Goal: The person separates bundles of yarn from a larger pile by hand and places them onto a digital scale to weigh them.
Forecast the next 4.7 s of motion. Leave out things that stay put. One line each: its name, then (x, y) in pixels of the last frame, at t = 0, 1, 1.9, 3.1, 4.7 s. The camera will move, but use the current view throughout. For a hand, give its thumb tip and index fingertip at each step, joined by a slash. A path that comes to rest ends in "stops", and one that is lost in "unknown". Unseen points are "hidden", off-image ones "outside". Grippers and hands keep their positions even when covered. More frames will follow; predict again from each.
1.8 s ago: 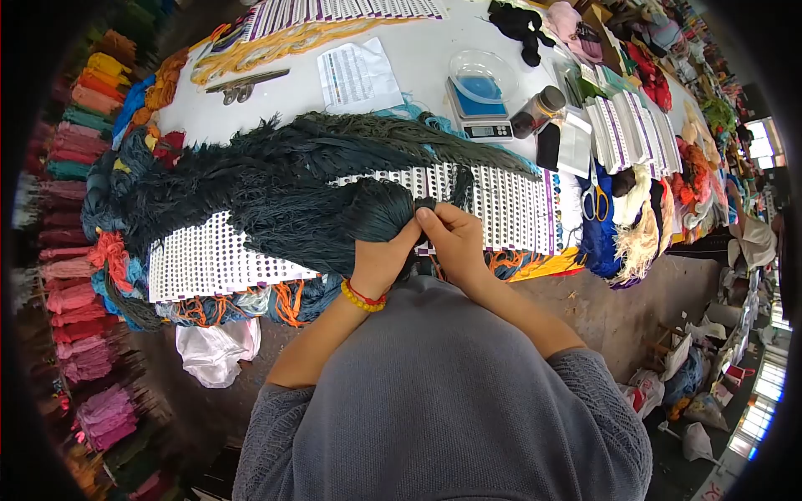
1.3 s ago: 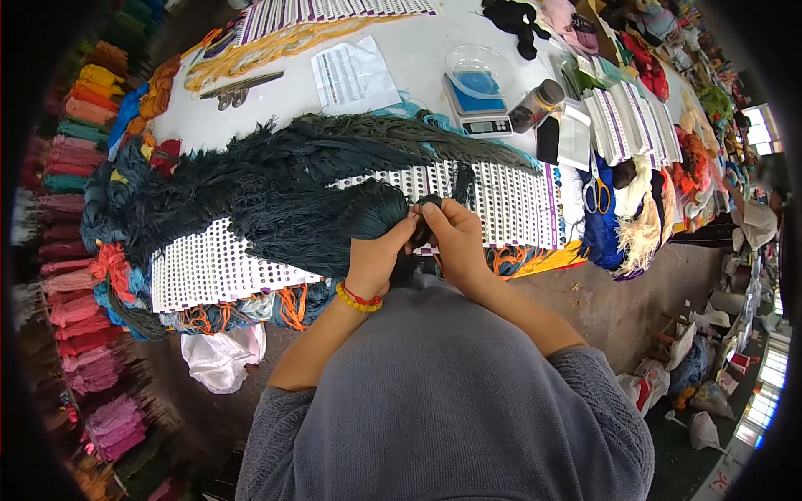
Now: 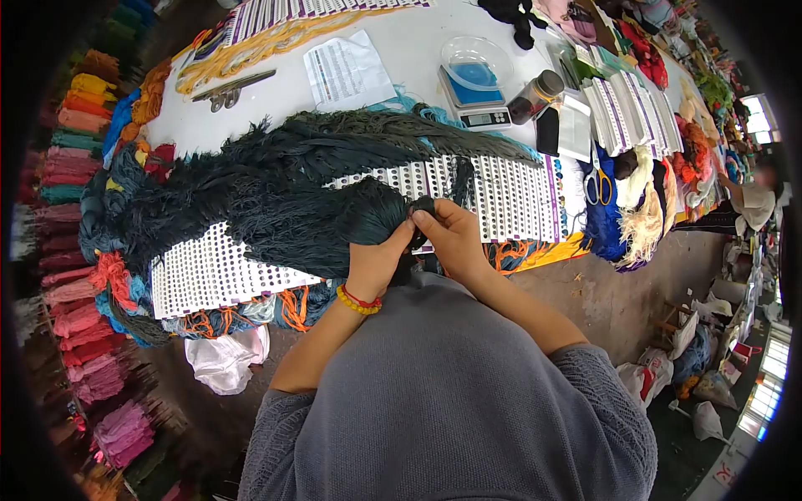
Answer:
large dark teal yarn bundle: (326, 223) (324, 228) (329, 229) (334, 225) (190, 260)
thin dark teal yarn bunch: (439, 200) (435, 178) (449, 188) (443, 196) (612, 186)
left hand: (410, 220)/(412, 215) (356, 220)/(398, 185) (383, 216)/(420, 194) (397, 228)/(409, 213) (85, 247)/(91, 247)
right hand: (418, 218)/(414, 221) (430, 187)/(440, 185) (424, 241)/(432, 223) (441, 217)/(438, 216) (672, 157)/(671, 175)

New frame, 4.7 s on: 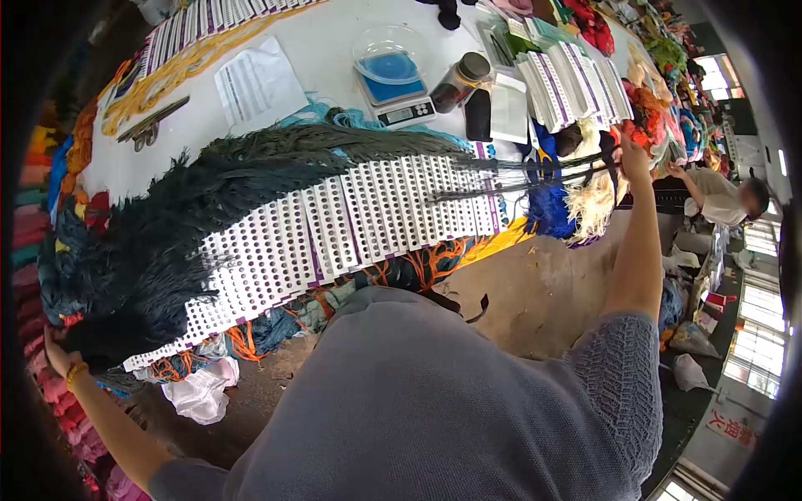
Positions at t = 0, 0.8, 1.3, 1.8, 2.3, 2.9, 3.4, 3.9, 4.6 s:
large dark teal yarn bundle: (140, 313) (231, 237) (230, 227) (236, 215) (246, 216) (258, 216) (251, 229) (249, 264) (246, 244)
thin dark teal yarn bunch: (551, 172) (475, 6) outside (400, 21) (385, 61) stops
left hand: (49, 326)/(54, 325) (272, 245)/(288, 245) (297, 243)/(307, 232) (303, 228)/(315, 214) (315, 223)/(322, 221) (318, 234)/(327, 229) (316, 232)/(330, 219) (325, 265)/(337, 244) (301, 270)/(309, 276)

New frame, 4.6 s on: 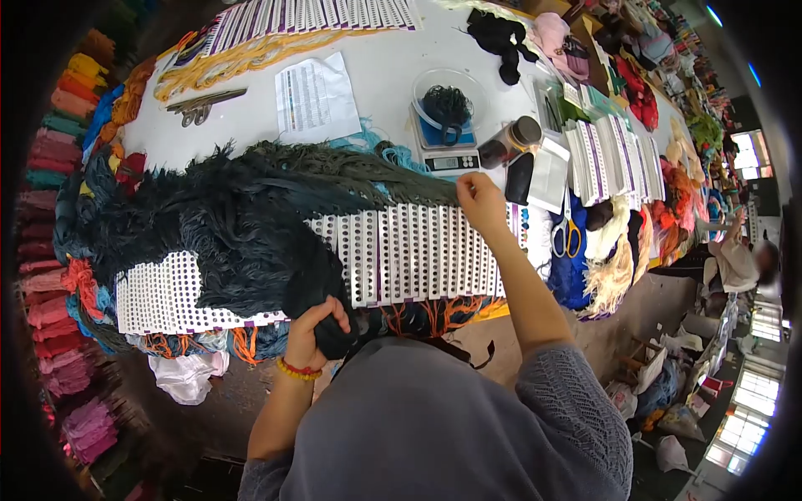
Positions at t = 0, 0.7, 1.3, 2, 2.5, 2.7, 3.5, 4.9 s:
large dark teal yarn bundle: (278, 261) (293, 241) (265, 269) (250, 302) (251, 306) (249, 308) (249, 307) (145, 275)
thin dark teal yarn bunch: (446, 109) (446, 106) (403, 237) (373, 295) (378, 292) (377, 296) (380, 294) (620, 266)
left hand: (327, 300)/(333, 306) (344, 293)/(350, 299) (341, 278)/(347, 275) (343, 309)/(344, 299) (336, 317)/(338, 307) (334, 318)/(337, 311) (334, 318)/(337, 319) (71, 232)/(72, 237)
right hand: (462, 185)/(464, 183) (457, 142)/(455, 126) (378, 264)/(371, 280) (357, 297)/(339, 307) (349, 304)/(355, 317) (353, 304)/(353, 317) (349, 308)/(354, 319) (689, 238)/(682, 231)

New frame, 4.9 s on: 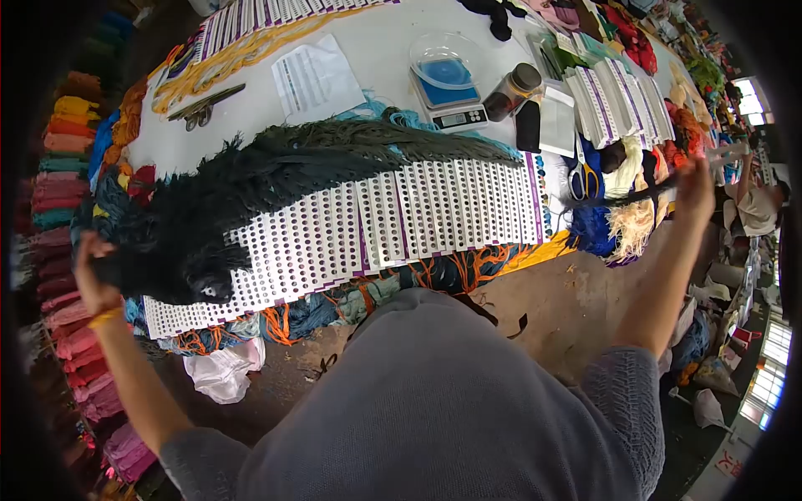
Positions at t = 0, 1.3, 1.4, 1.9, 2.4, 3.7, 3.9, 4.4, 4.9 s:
large dark teal yarn bundle: (169, 266) (317, 194) (317, 194) (319, 196) (307, 191) (321, 186) (314, 176) (303, 171) (314, 170)
thin dark teal yarn bunch: (639, 194) (482, 165) (481, 165) (480, 169) (473, 169) (480, 173) (474, 173) (387, 154) (411, 162)
left hand: (90, 237)/(91, 241) (408, 172)/(404, 182) (408, 172)/(407, 180) (409, 174)/(407, 186) (371, 165)/(367, 166) (413, 167)/(413, 162) (398, 163)/(404, 159) (312, 144)/(324, 150) (395, 149)/(384, 162)
right hand: (701, 161)/(693, 155) (414, 172)/(423, 167) (412, 173)/(422, 166) (416, 164)/(422, 165) (422, 177)/(427, 168) (418, 169)/(413, 165) (416, 165)/(414, 160) (421, 162)/(422, 155) (418, 166)/(413, 160)

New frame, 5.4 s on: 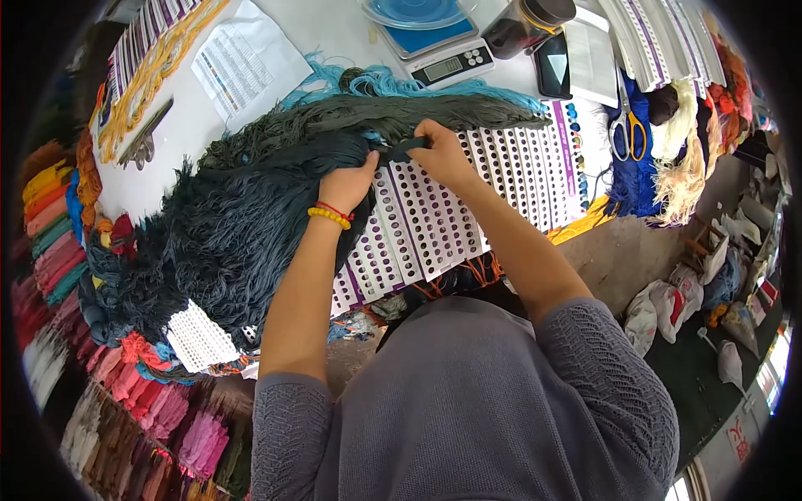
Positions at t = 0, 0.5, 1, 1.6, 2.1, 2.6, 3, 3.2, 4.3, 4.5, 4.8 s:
large dark teal yarn bundle: (269, 213) (269, 215) (233, 234) (92, 450) (286, 396) (315, 442) (359, 448) (390, 448) outside outside outside
thin dark teal yarn bunch: (399, 150) (398, 152) (302, 164) hidden hidden hidden hidden hidden hidden hidden hidden
left hand: (376, 152)/(363, 166) (374, 152)/(356, 156) (220, 158)/(223, 145) unknown
right hand: (408, 150)/(416, 148) (408, 152)/(414, 154) (391, 175)/(402, 158) (452, 382)/(454, 360) outside unknown

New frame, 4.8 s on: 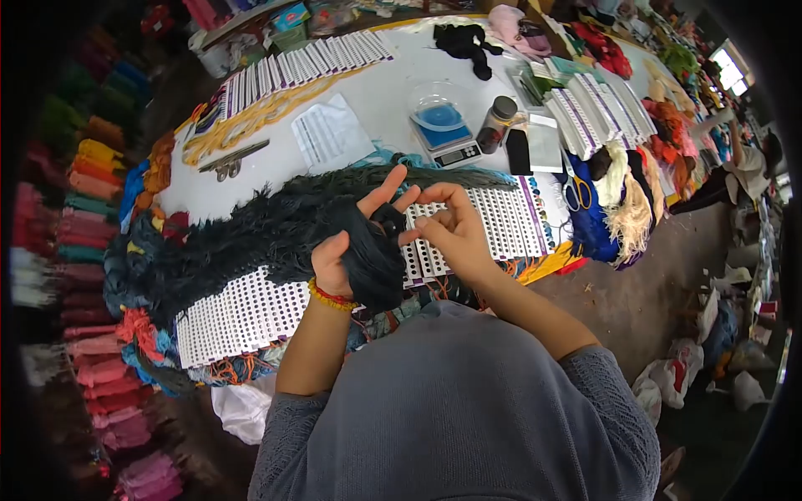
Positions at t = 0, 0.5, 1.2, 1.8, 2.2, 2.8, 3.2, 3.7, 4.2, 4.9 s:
large dark teal yarn bundle: (332, 238) (373, 227) (370, 218) (361, 227) (246, 266) (332, 215) (344, 222) (348, 220) (339, 230) (341, 207)
thin dark teal yarn bunch: hidden hidden (428, 205) (449, 173) (556, 173) (497, 181) (485, 185) (484, 183) (486, 192) (480, 186)
left hand: (331, 230)/(386, 177) (413, 227)/(430, 195) (397, 205)/(424, 184) (320, 221)/(324, 235) (104, 266)/(106, 269) (399, 199)/(405, 201) (426, 196)/(425, 208) (426, 191)/(428, 203) (422, 212)/(413, 222) (415, 189)/(414, 189)
right hand: (419, 221)/(424, 198) (433, 228)/(430, 220) (433, 220)/(436, 212) (493, 138)/(486, 145) (655, 148)/(650, 148) (446, 190)/(447, 189) (431, 195)/(432, 194) (430, 197)/(436, 195) (436, 199)/(439, 193) (437, 203)/(441, 196)

